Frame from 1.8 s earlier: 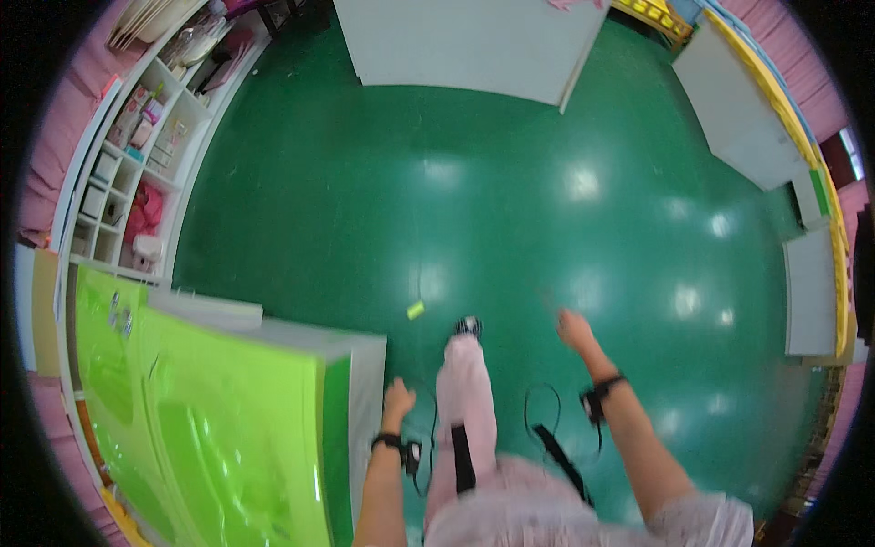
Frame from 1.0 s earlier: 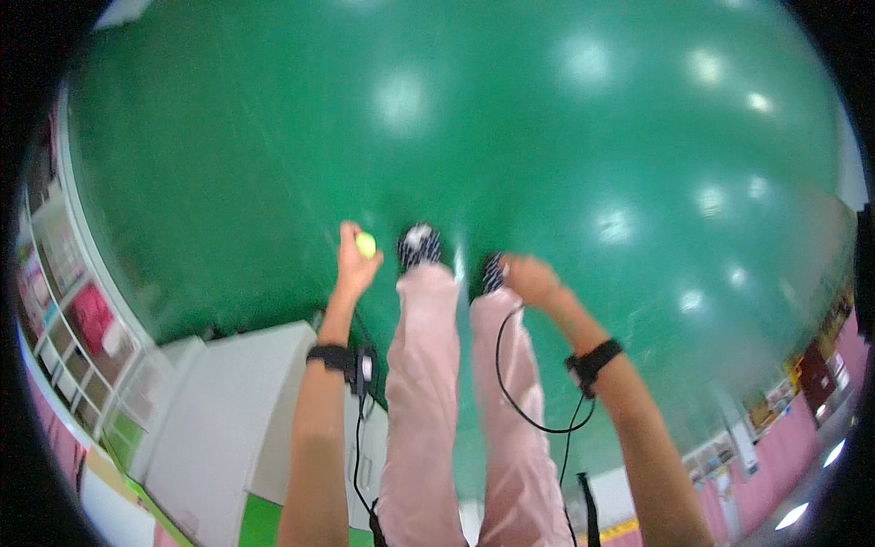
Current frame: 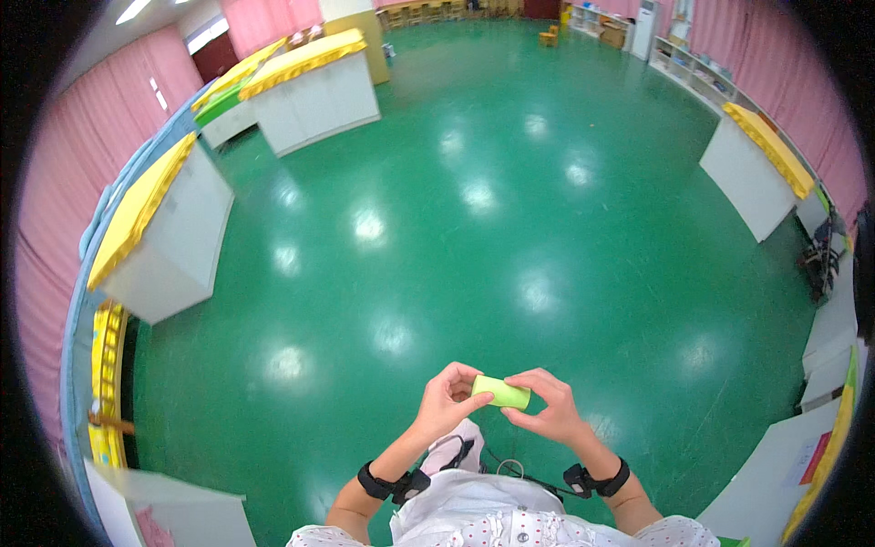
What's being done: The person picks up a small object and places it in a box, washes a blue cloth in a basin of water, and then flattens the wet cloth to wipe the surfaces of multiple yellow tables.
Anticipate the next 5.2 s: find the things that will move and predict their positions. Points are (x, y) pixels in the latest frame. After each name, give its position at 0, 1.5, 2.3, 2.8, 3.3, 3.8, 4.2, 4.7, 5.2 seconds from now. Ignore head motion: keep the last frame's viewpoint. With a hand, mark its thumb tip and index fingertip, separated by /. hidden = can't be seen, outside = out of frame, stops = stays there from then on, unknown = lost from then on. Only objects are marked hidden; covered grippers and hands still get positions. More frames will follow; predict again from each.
lime green cylinder block: (502, 392) (574, 101) (565, 59) (568, 49) (572, 42) (582, 34) (586, 32) (596, 29) (601, 28)
left hand: (491, 396)/(481, 377) (569, 76)/(570, 76) (563, 60)/(563, 63) (568, 45)/(567, 45) (572, 38)/(571, 38) (584, 33)/(583, 32) (587, 29)/(586, 29) (597, 29)/(598, 29) (603, 27)/(603, 28)
right hand: (509, 409)/(512, 383) (575, 78)/(576, 77) (569, 57)/(567, 58) (578, 49)/(578, 49) (581, 39)/(581, 38) (585, 33)/(584, 33) (587, 30)/(587, 29) (596, 28)/(597, 28) (603, 26)/(602, 25)

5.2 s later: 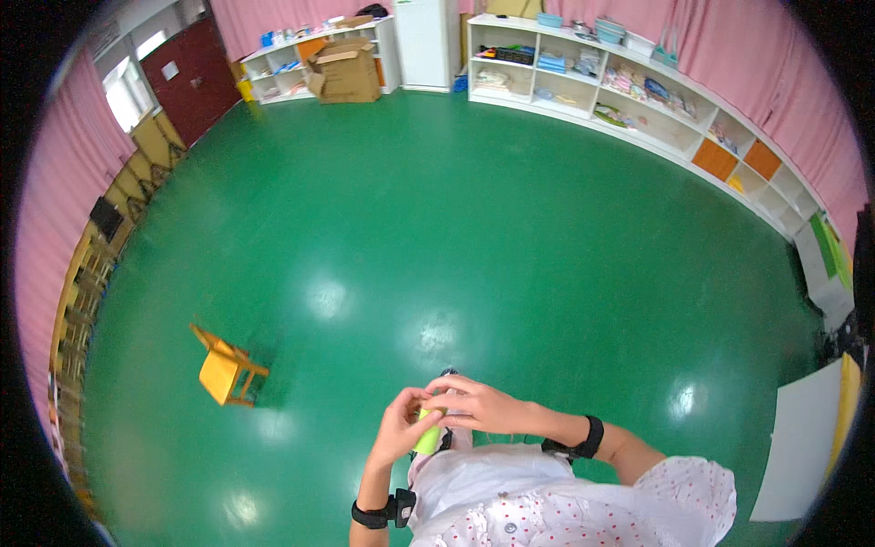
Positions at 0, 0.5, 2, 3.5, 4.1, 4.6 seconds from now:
lime green cylinder block: (428, 432) (425, 190) (329, 65) (325, 41) hidden hidden
left hand: (436, 411)/(429, 390) (421, 185)/(418, 179) (327, 64)/(326, 66) (327, 54)/(333, 51) (343, 58)/(352, 54) (368, 62)/(371, 63)
right hand: (442, 424)/(421, 401) (431, 184)/(434, 180) (339, 59)/(336, 60) (328, 52)/(331, 51) (316, 69)/(319, 71) (321, 80)/(321, 83)

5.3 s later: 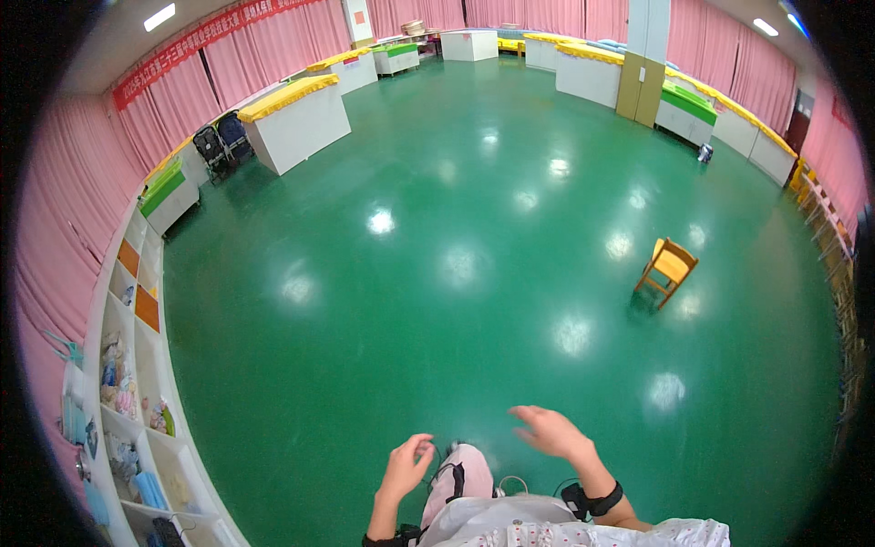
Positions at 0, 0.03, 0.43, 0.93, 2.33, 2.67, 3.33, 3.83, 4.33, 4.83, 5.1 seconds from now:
left hand: (431, 453)/(428, 442) (425, 440)/(422, 430) (413, 280)/(411, 276) (427, 171)/(423, 166) (408, 84)/(405, 82) (416, 74)/(416, 72) (423, 63)/(423, 64) (441, 57)/(441, 58) (449, 55)/(449, 55) (458, 50)/(458, 50) (457, 49)/(457, 49)
right hand: (517, 436)/(515, 415) (505, 420)/(501, 400) (510, 304)/(512, 294) (462, 165)/(465, 163) (414, 80)/(412, 81) (436, 78)/(439, 80) (430, 59)/(429, 60) (462, 64)/(463, 65) (456, 52)/(455, 51) (477, 56)/(479, 57) (471, 51)/(472, 51)

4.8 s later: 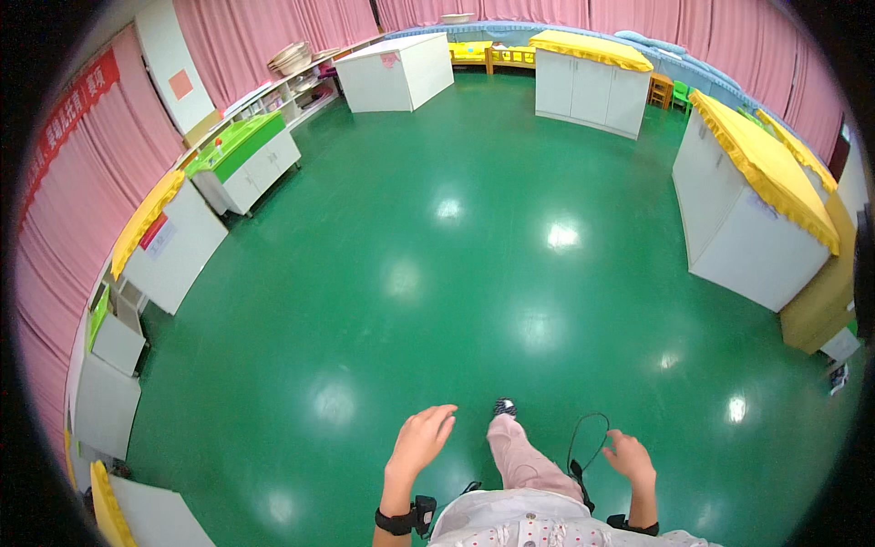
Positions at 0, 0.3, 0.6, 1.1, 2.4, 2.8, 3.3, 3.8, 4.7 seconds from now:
left hand: (447, 423)/(446, 412) (418, 319)/(415, 305) (416, 213)/(410, 207) (437, 134)/(437, 133) (443, 73)/(442, 74) (460, 56)/(459, 57) (466, 49)/(465, 50) (466, 44)/(466, 44) (452, 37)/(449, 36)
right hand: (602, 454)/(609, 439) (525, 320)/(525, 307) (468, 210)/(466, 204) (500, 153)/(505, 154) (470, 67)/(472, 67) (486, 60)/(488, 62) (485, 52)/(487, 53) (485, 46)/(487, 47) (464, 41)/(464, 42)

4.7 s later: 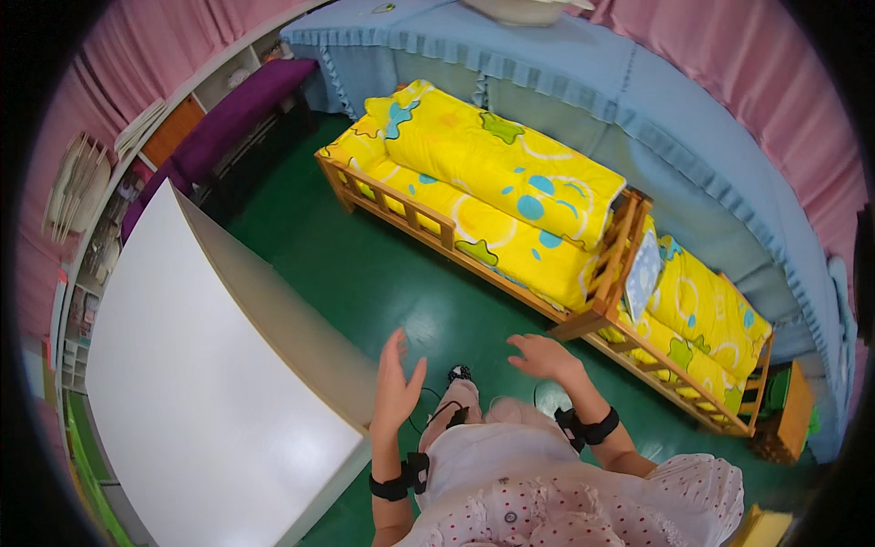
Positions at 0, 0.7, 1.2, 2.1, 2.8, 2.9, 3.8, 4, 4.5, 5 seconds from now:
yellow patterned quilt: (499, 164) (499, 164) (462, 160) (491, 130) (582, 215) stops
left hand: (423, 358)/(403, 327) (368, 177)/(360, 170) (329, 179)/(329, 177) (386, 142)/(387, 137) (544, 225)/(552, 215) (524, 222)/(531, 214) (582, 350)/(591, 349) (613, 362)/(623, 360) (664, 352)/(666, 349) (654, 361)/(658, 358)
right hand: (517, 365)/(517, 345) (441, 173)/(440, 168) (398, 152)/(392, 146) (477, 111)/(478, 103) (579, 266)/(583, 266) (557, 288)/(561, 292) (537, 454)/(539, 462) (579, 453)/(584, 457) (667, 411)/(670, 408) (656, 331)/(652, 318)

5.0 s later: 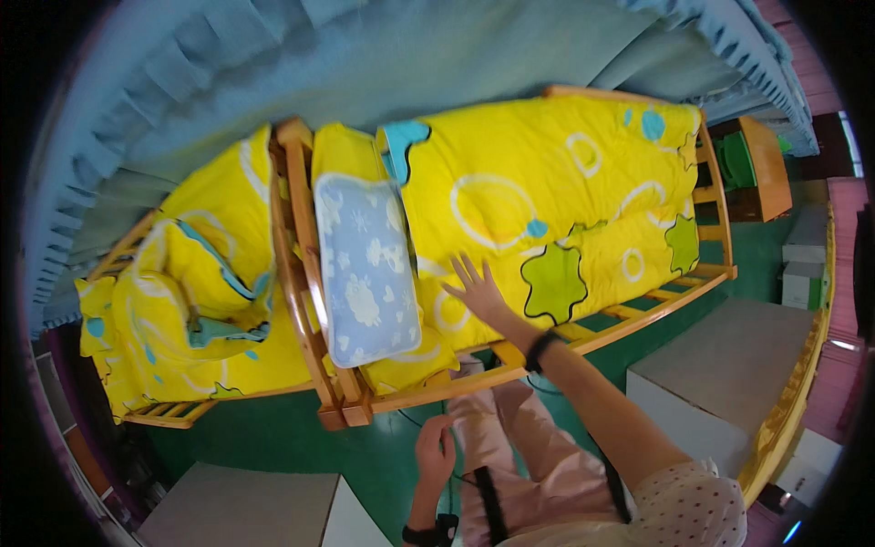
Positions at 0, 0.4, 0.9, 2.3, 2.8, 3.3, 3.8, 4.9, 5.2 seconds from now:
yellow patterned quilt: (533, 171) (544, 154) (698, 140) hidden hidden (699, 478) (699, 478) hidden hidden
left hand: (440, 432)/(444, 424) (465, 455)/(464, 447) (700, 293)/(698, 282) (698, 394)/(696, 397) (685, 465)/(683, 465) (672, 497)/(670, 496) (636, 543)/(634, 544) outside outside
right hand: (454, 276)/(430, 264) (465, 237)/(460, 227) (746, 201)/(758, 195) (662, 461)/(657, 463) (656, 491)/(650, 488) (652, 535)/(648, 533) outside outside outside

